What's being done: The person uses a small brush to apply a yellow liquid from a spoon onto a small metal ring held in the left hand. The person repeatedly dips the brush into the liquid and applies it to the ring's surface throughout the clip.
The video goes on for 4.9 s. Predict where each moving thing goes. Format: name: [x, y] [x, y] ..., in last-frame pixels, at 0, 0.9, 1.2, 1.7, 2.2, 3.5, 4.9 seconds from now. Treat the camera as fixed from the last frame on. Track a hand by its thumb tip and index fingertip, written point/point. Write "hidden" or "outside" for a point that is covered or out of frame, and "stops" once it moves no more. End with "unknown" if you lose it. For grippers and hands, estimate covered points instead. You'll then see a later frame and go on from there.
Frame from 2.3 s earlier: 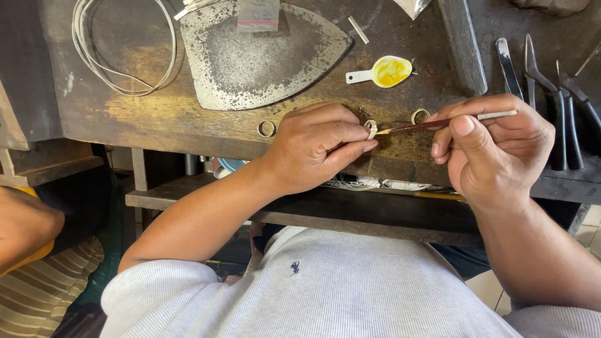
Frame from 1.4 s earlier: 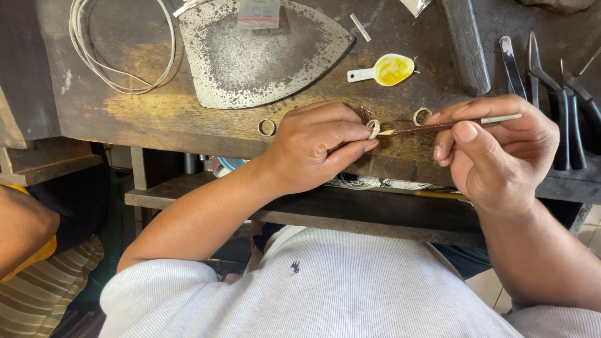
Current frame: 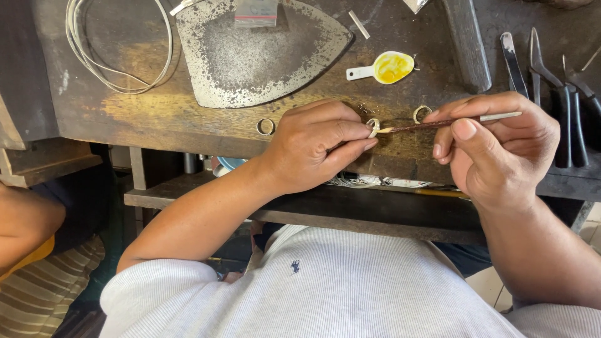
small brown-handled brush: [451, 122] [451, 124] [449, 124] [471, 116] [480, 115] [450, 117] [464, 124]
left hand: [375, 139]/[369, 135] [375, 139]/[372, 135] [376, 139]/[371, 135] [376, 137]/[370, 135] [372, 142]/[372, 135] [365, 127]/[367, 123] [369, 130]/[367, 132]
right hand: [458, 121]/[457, 118] [458, 121]/[457, 120] [459, 122]/[455, 118] [490, 111]/[468, 108] [500, 110]/[477, 109] [458, 116]/[452, 113] [479, 126]/[464, 112]

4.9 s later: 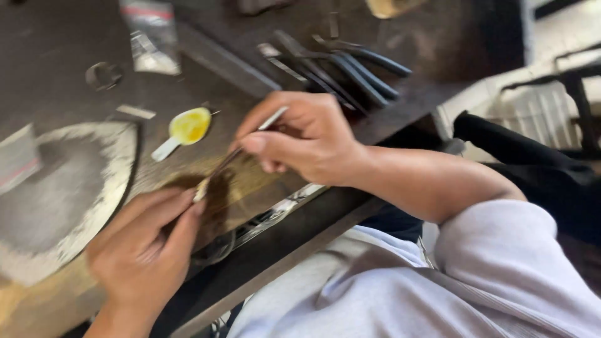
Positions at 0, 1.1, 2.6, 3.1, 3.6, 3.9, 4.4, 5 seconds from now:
small silver ring: [201, 191] [196, 200] [189, 206] [189, 208] [189, 207] [188, 206] [187, 194] [186, 193]
small brown-handled brush: [242, 146] [225, 86] [241, 146] [240, 149] [243, 147] [243, 145] stops
left hand: [195, 194]/[194, 197] [193, 206]/[191, 205] [182, 202]/[184, 198] [181, 201]/[182, 198] [181, 201]/[183, 197] [179, 202]/[181, 199] [187, 203]/[185, 201] [187, 201]/[183, 201]
right hand: [248, 143]/[239, 136] [215, 80]/[225, 82] [240, 143]/[244, 140] [238, 146]/[239, 143] [240, 146]/[243, 142] [243, 144]/[245, 140] [242, 141]/[244, 140] [244, 144]/[244, 132]

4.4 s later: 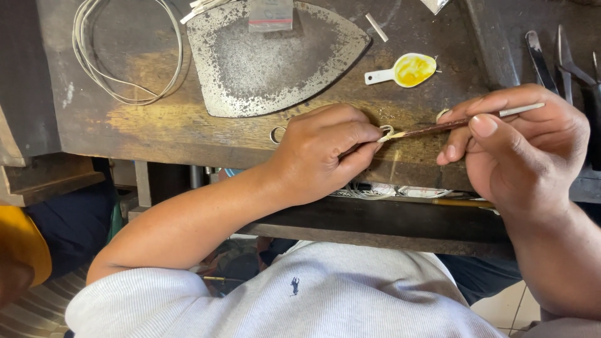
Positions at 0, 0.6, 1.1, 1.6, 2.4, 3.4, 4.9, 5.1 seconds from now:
small silver ring: [386, 133] [385, 132] [385, 132] [388, 143] [389, 141] [382, 122] [375, 112] [376, 113]
small brown-handled brush: [467, 121] [467, 120] [466, 120] [481, 102] [493, 64] [505, 90] [478, 115] [467, 106]
left hand: [379, 141]/[379, 139] [380, 139]/[378, 137] [379, 138]/[379, 139] [387, 152]/[383, 150] [389, 151]/[382, 151] [384, 133]/[379, 133] [379, 125]/[371, 126] [379, 125]/[373, 125]
right hand: [476, 121]/[463, 120] [473, 123]/[473, 112] [472, 125]/[472, 114] [486, 93]/[481, 96] [493, 55]/[492, 60] [519, 86]/[520, 85] [494, 113]/[491, 110] [474, 100]/[468, 101]

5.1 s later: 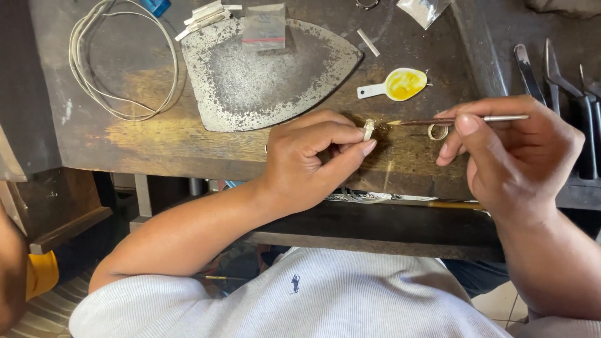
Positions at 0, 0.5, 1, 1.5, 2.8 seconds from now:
right hand: [463, 115]/[458, 115] [450, 113]/[450, 117] [476, 123]/[463, 124] [470, 124]/[456, 123] [492, 120]/[474, 121]

